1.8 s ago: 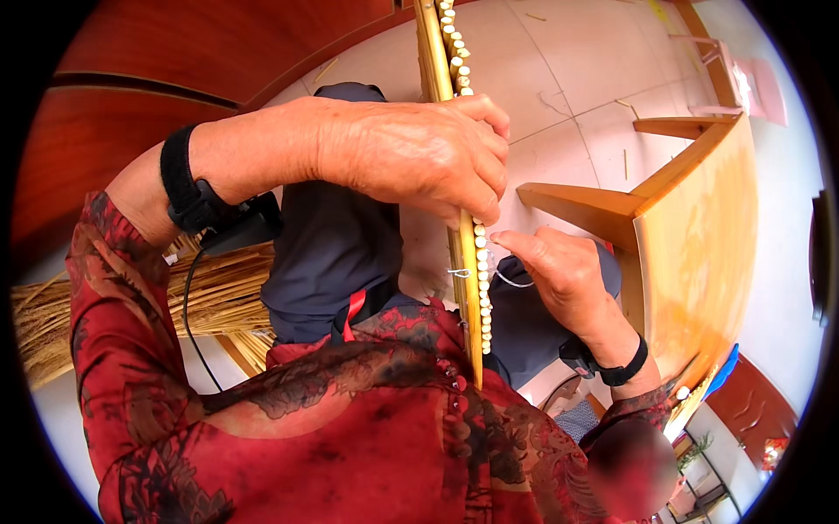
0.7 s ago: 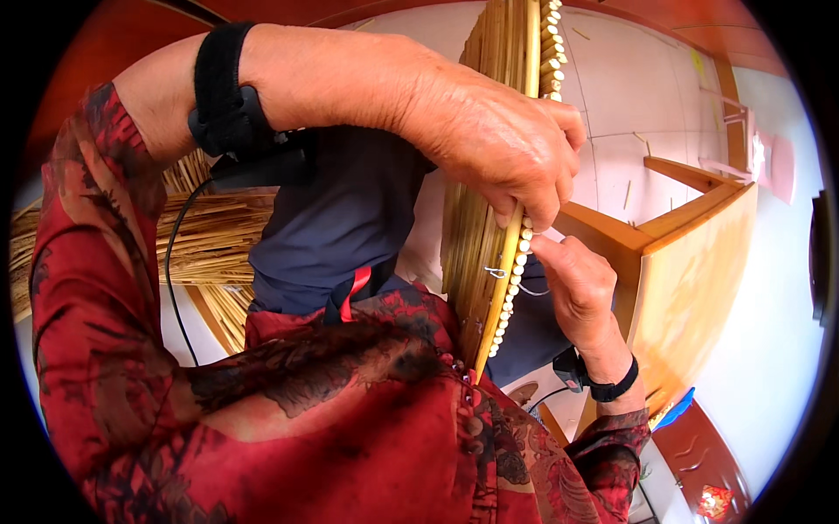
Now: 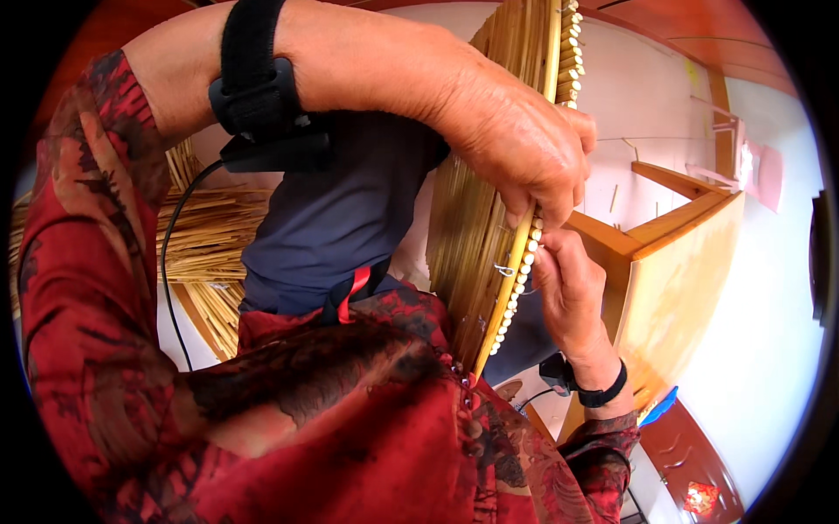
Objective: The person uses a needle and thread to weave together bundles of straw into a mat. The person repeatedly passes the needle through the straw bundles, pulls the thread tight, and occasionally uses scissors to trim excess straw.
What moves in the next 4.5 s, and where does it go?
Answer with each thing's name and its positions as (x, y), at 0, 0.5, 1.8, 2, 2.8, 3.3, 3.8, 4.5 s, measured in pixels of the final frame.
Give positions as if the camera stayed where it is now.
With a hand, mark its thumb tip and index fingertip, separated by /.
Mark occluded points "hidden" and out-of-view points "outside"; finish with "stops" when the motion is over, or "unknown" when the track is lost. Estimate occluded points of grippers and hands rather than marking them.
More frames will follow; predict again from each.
woven straw mat: (477, 229) (527, 224) (514, 233) (501, 226) (500, 248) (526, 247) (529, 233) (521, 196)
needle with white thread: (530, 288) (602, 271) (528, 249) (515, 244) (509, 256) (525, 248) (539, 261) (492, 257)
left hand: (520, 221)/(531, 217) (607, 235)/(625, 237) (501, 224)/(533, 228) (486, 211)/(524, 216) (491, 224)/(519, 241) (514, 225)/(536, 237) (493, 223)/(522, 239) (464, 223)/(488, 214)
right hand: (533, 252)/(536, 244) (604, 260)/(598, 255) (564, 249)/(565, 239) (533, 244)/(533, 239) (514, 259)/(517, 250) (533, 258)/(539, 255) (558, 280)/(560, 274) (504, 269)/(503, 247)

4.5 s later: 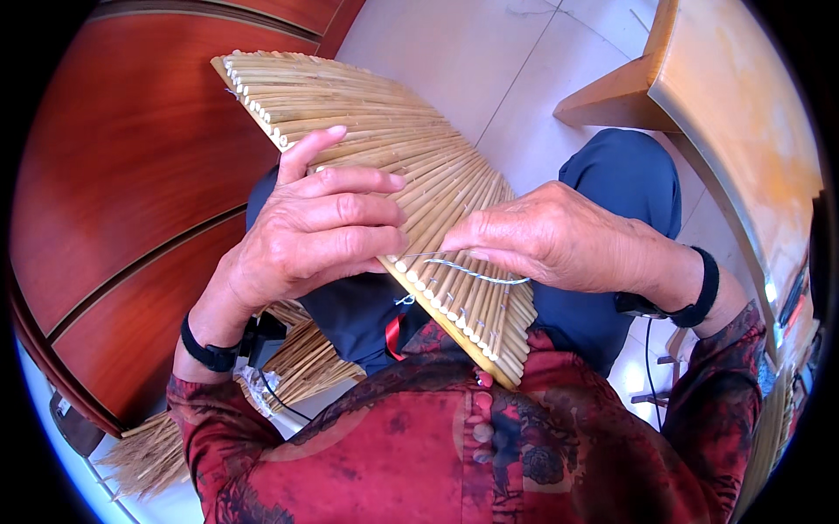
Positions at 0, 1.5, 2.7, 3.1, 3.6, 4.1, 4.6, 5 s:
woven straw mat: (426, 183) (371, 282) (358, 291) (348, 298) (368, 281) (387, 257) (410, 224) (430, 202)
needle with white thread: (452, 263) (428, 266) (460, 279) (458, 285) (463, 290) (445, 251) (506, 211) (478, 176)
left hand: (383, 268)/(395, 242) (352, 269)/(368, 255) (355, 272)/(350, 268) (350, 275)/(340, 271) (368, 262)/(372, 262) (376, 253)/(392, 246) (431, 191)/(438, 168) (471, 153)/(491, 111)
right hand: (484, 259)/(458, 243) (479, 252)/(422, 258) (477, 245)/(418, 253) (469, 246)/(414, 255) (453, 258)/(427, 247) (429, 276)/(430, 227) (509, 234)/(511, 173) (536, 198)/(526, 186)

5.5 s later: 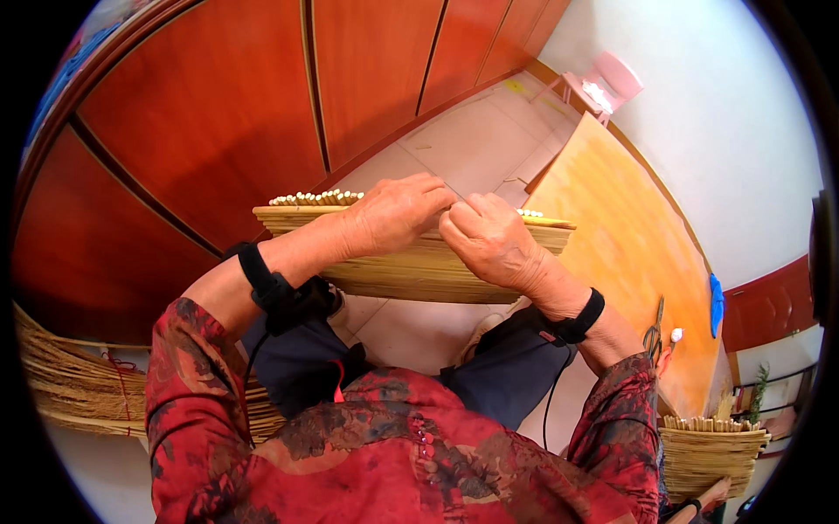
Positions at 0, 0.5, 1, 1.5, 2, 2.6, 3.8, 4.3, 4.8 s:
woven straw mat: (413, 269) (409, 250) (424, 232) (441, 223) (417, 223) (400, 245) (428, 228) (421, 235) (421, 237)
needle with white thread: (455, 194) (460, 184) (477, 160) (467, 148) (471, 159) hidden (527, 182) (476, 215) (470, 197)
left hand: (435, 216)/(448, 203) (432, 175)/(436, 157) (439, 143)/(441, 119) (459, 135)/(459, 112) (433, 142)/(435, 125) (435, 187)/(437, 170) (433, 185)/(428, 175) (428, 194)/(434, 179) (433, 196)/(439, 182)
right hand: (452, 246)/(453, 238) (458, 219)/(459, 216) (534, 211)/(510, 208) (468, 172)/(467, 175) (479, 183)/(466, 189) (449, 186)/(438, 212) (575, 196)/(572, 194) (518, 200)/(509, 188) (481, 215)/(478, 196)

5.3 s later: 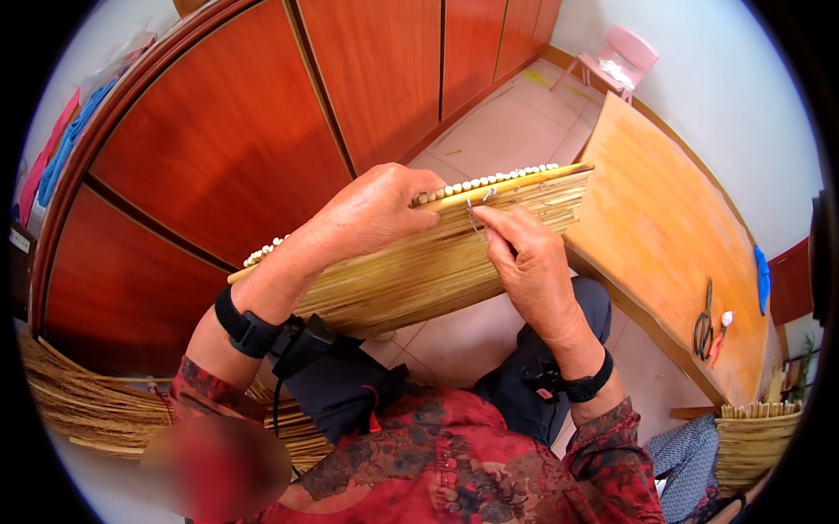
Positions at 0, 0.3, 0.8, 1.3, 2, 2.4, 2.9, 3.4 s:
woven straw mat: (419, 266) (418, 267) (415, 267) (453, 273) (464, 277) (437, 297) (455, 291) (462, 290)
needle with white thread: (473, 217) (473, 219) (473, 220) (492, 245) (482, 329) (479, 378) (473, 368) (479, 345)
left hand: (432, 218)/(438, 199) (432, 219)/(438, 199) (432, 221)/(437, 202) (446, 241)/(455, 219) (451, 311)/(466, 289) (448, 351)/(462, 326) (459, 339)/(478, 316) (453, 328)/(480, 308)
right hand: (491, 232)/(481, 212) (492, 233)/(481, 213) (493, 235)/(482, 216) (509, 259)/(500, 239) (488, 326)/(489, 318) (486, 380)/(482, 370) (486, 375)/(474, 364) (486, 360)/(474, 352)

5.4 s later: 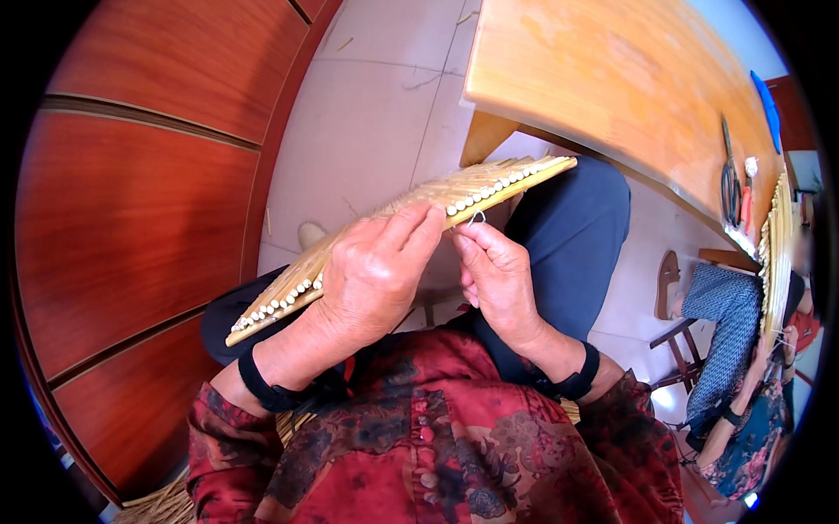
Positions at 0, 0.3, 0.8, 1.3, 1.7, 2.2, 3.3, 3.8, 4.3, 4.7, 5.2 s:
woven straw mat: (413, 199) (402, 216) (393, 222) (391, 217) (391, 219) (381, 223) (287, 269) (320, 310) (319, 302) (314, 311) (317, 295)
needle with white thread: (456, 229) hidden hidden hidden hidden hidden (449, 256) (424, 287) (422, 270) (421, 267) (389, 224)
left hand: (416, 239)/(437, 211) (429, 277)/(442, 234) (427, 284)/(439, 242) (429, 266)/(447, 234) (432, 266)/(449, 235) (444, 271)/(454, 237) (387, 260)/(404, 232) (400, 344)/(414, 322) (402, 338)/(411, 318) (399, 340)/(406, 321) (379, 333)/(387, 318)
right hand: (460, 239)/(445, 238) (470, 256)/(460, 260) (475, 269)/(460, 267) (471, 261)/(460, 266) (468, 252)/(461, 261) (478, 218)/(472, 250) (452, 265)/(459, 262) (429, 299)/(440, 310) (426, 282)/(428, 291) (424, 279)/(429, 284) (387, 210)/(385, 222)

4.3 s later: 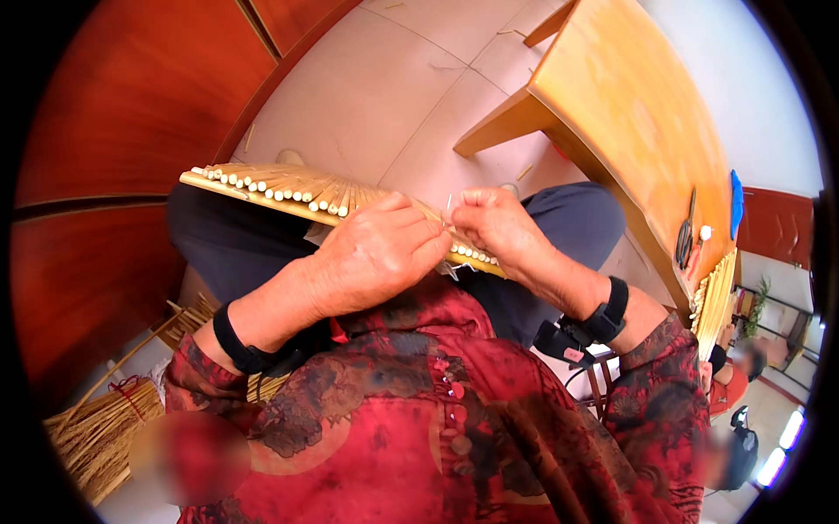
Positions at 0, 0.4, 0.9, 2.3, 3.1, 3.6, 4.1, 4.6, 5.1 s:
woven straw mat: (347, 199) (339, 206) (346, 192) (362, 191) (360, 192) (355, 193) (355, 193) (347, 191) (378, 201)
needle with white thread: (450, 206) (446, 204) (454, 150) (425, 250) (427, 255) (428, 254) (418, 249) (426, 239) (441, 170)
left hand: (423, 259)/(443, 239) (418, 261)/(437, 242) (396, 250)/(415, 235) (363, 261)/(378, 237) (373, 265)/(387, 249) (376, 266)/(387, 255) (375, 267)/(391, 251) (374, 256)/(393, 236) (379, 180)/(390, 167)
right hand: (449, 218)/(448, 227) (446, 216)/(446, 222) (459, 137)/(451, 147) (437, 249)/(428, 244) (445, 249)/(426, 250) (448, 245)/(429, 249) (452, 238)/(443, 237) (462, 213)/(437, 218) (467, 155)/(434, 162)

